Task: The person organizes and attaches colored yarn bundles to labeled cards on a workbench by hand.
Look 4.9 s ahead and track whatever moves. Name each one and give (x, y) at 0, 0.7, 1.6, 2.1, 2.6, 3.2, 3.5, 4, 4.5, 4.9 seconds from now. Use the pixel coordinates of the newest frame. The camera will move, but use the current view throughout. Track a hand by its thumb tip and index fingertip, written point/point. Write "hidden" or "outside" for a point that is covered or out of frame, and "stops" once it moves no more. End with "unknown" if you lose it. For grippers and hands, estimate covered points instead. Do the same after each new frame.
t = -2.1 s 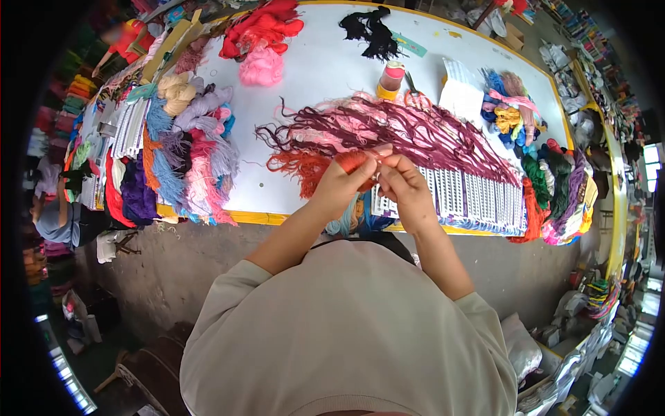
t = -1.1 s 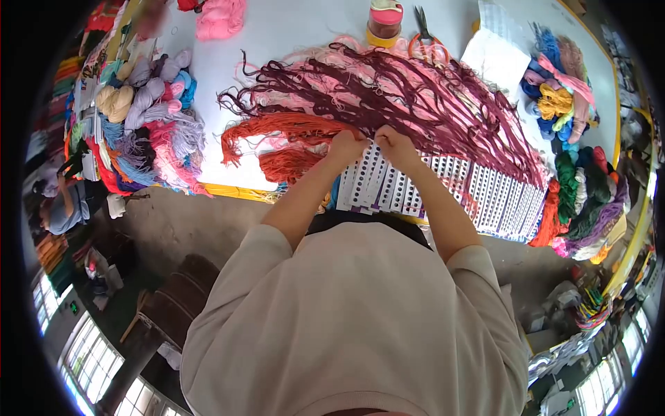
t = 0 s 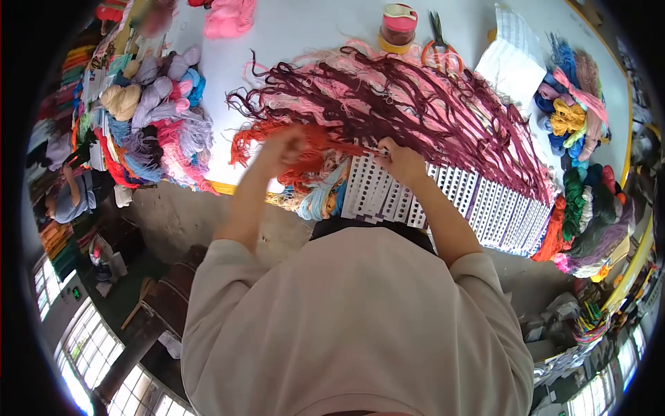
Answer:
orange yarn bundle: (304, 153) (286, 216) (288, 261) (286, 264) (285, 265) (287, 270) (287, 258) (271, 180) (265, 153) (306, 133)
orange yarn strand: hidden hidden hidden hidden hidden hidden hidden (431, 192) (507, 220) (470, 179)
left hand: (298, 132)/(297, 140) (267, 197)/(311, 182) (275, 247)/(307, 239) (292, 268)/(317, 260) (296, 285)/(326, 264) (279, 265)/(314, 258) (294, 253)/(314, 250) (206, 149)/(205, 159) (239, 135)/(247, 131) (384, 151)/(379, 161)
right hand: (377, 161)/(385, 149) (298, 207)/(298, 199) (308, 264)/(306, 261) (326, 272)/(321, 268) (316, 270)/(313, 260) (317, 268)/(314, 262) (326, 269)/(323, 264) (507, 228)/(499, 226) (544, 198)/(544, 190) (396, 153)/(398, 149)

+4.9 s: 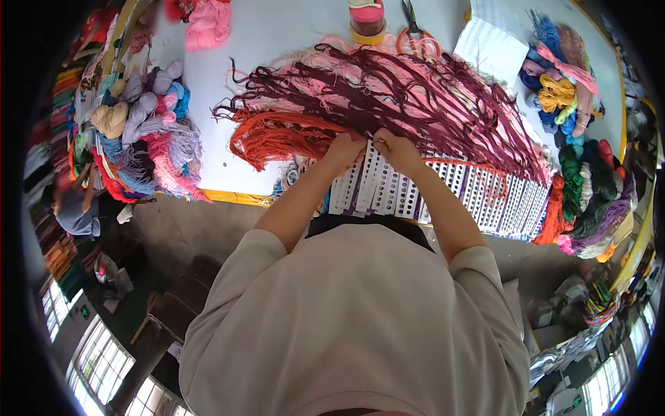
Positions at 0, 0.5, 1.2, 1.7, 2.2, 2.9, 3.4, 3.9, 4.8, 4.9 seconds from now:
orange yarn bundle: (286, 133) (286, 127) (255, 137) (286, 186) (262, 204) (283, 230) (263, 150) (294, 116) (305, 117) (305, 122)
orange yarn strand: (457, 163) (456, 160) (332, 141) hidden hidden hidden hidden hidden hidden hidden
orange yarn strand: hidden hidden hidden hidden hidden hidden (461, 171) (481, 179) (465, 172) (460, 169)
left hand: (366, 143)/(362, 154) (350, 138)/(356, 140) (212, 123)/(220, 125) (266, 172)/(309, 155) (265, 207)/(295, 201) (283, 222)/(311, 220) (186, 145)/(183, 150) (361, 138)/(363, 140) (371, 139)/(375, 140) (383, 151)/(385, 152)
right hand: (377, 143)/(380, 139) (376, 146)/(378, 142) (370, 153)/(377, 142) (301, 184)/(299, 172) (303, 217)/(297, 207) (323, 238)/(317, 234) (540, 211)/(537, 203) (417, 143)/(416, 140) (387, 146)/(388, 144) (386, 145)/(385, 144)

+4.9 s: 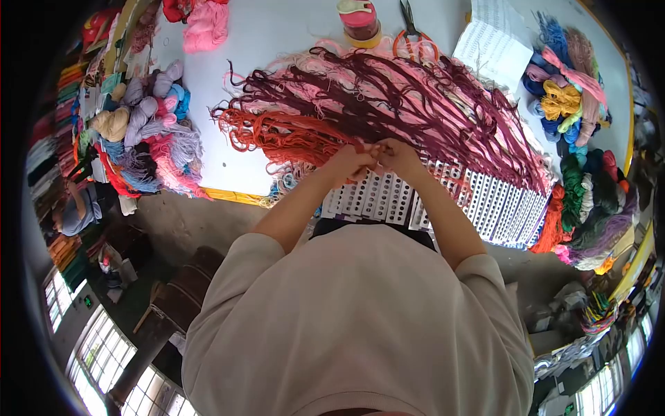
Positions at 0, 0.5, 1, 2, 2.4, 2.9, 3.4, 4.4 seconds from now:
orange yarn bundle: (296, 130) (262, 136) (304, 214) (300, 269) (300, 241) (268, 147) (295, 134) (310, 139)
orange yarn strand: (452, 179) (337, 147) hidden hidden hidden hidden hidden hidden
orange yarn strand: hidden hidden hidden hidden hidden (488, 193) (481, 184) (462, 174)
left hand: (372, 160)/(376, 160) (219, 120)/(228, 126) (283, 197)/(327, 181) (281, 264)/(329, 250) (291, 228)/(319, 230) (176, 150)/(175, 153) (368, 155)/(370, 160) (379, 157)/(377, 159)
right hand: (377, 152)/(378, 150) (374, 160)/(381, 147) (322, 209)/(322, 196) (318, 264)/(313, 255) (343, 249)/(335, 242) (548, 221)/(547, 222) (416, 156)/(414, 151) (385, 158)/(390, 151)

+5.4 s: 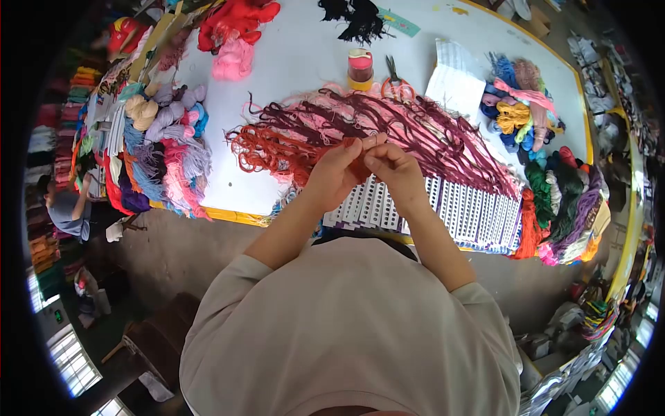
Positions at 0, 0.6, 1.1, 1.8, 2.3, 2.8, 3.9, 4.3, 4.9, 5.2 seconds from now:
orange yarn bundle: (359, 162) (349, 183) (358, 192) (309, 171) (291, 167) (324, 159) (319, 153) (285, 159) (361, 166) (353, 184)
orange yarn strand: hidden hidden hidden (435, 187) (476, 223) (462, 181) (379, 166) (353, 159) hidden hidden
left hand: (356, 138)/(381, 139) (344, 158)/(377, 161) (354, 172)/(383, 163) (261, 134)/(270, 138) (275, 153)/(282, 141) (383, 171)/(379, 177) (355, 157)/(353, 163) (254, 146)/(261, 146) (357, 142)/(381, 143) (350, 153)/(377, 155)
right hand: (369, 160)/(368, 157) (382, 171)/(377, 171) (375, 185)/(371, 181) (497, 199)/(492, 197) (517, 194)/(517, 191) (390, 169)/(390, 167) (387, 172)/(389, 168) (392, 171)/(391, 163) (376, 159)/(373, 160) (387, 166)/(380, 166)

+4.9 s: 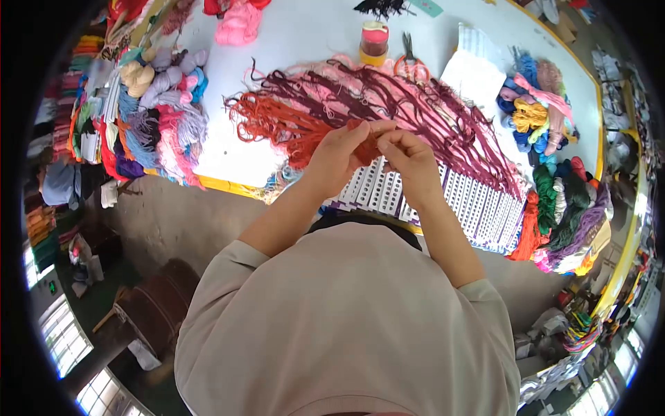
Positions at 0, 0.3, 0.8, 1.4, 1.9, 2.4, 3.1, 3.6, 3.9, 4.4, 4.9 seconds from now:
orange yarn bundle: (364, 149) (353, 169) (347, 179) (362, 189) (371, 165) (380, 172) (382, 167) (384, 162) (386, 154) (320, 133) (289, 130)
orange yarn strand: hidden hidden hidden hidden hidden hidden hidden hidden hidden (471, 175) (500, 228)
left hand: (362, 122)/(390, 126) (353, 135)/(383, 140) (342, 147)/(381, 154) (359, 161)/(395, 164) (383, 164)/(397, 165) (389, 156)/(404, 159) (392, 151)/(401, 155) (393, 152)/(401, 152) (395, 152)/(406, 151) (250, 100)/(240, 109) (272, 124)/(282, 116)
right hand: (382, 144)/(378, 143) (394, 154)/(385, 152) (392, 170)/(386, 169) (384, 182)/(379, 177) (401, 175)/(392, 167) (401, 171)/(396, 159) (399, 166)/(398, 155) (407, 163)/(402, 158) (427, 160)/(418, 159) (534, 199)/(531, 199) (527, 194)/(526, 188)

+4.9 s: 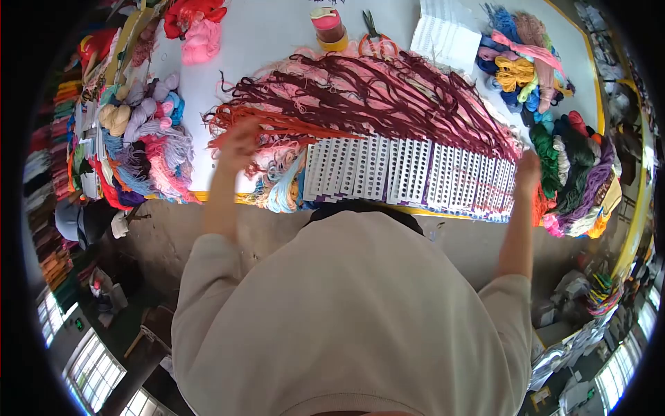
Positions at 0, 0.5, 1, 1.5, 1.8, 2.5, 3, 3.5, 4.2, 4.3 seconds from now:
orange yarn bundle: (260, 135) (297, 133) (299, 123) (316, 141) (265, 132) (342, 176) (346, 196) (332, 182) (246, 138) (248, 141)
orange yarn strand: (499, 198) (457, 156) (455, 158) (354, 129) (340, 128) hidden hidden hidden hidden hidden
orange yarn strand: hidden hidden hidden hidden hidden hidden hidden hidden (466, 164) (479, 182)
left hand: (242, 133)/(250, 124) (372, 137)/(372, 144) (360, 130)/(366, 127) (319, 118)/(318, 124) (230, 110)/(237, 115) (334, 151)/(370, 138) (328, 168)/(377, 164) (340, 174)/(365, 169) (151, 143)/(153, 141) (157, 133)/(160, 134)
right hand: (523, 158)/(521, 152) (382, 136)/(383, 134) (382, 138)/(381, 136) (380, 143)/(382, 132) (381, 146)/(382, 135) (352, 169)/(349, 160) (364, 186)/(359, 178) (369, 192)/(365, 190) (569, 197)/(568, 194) (573, 196)/(570, 197)

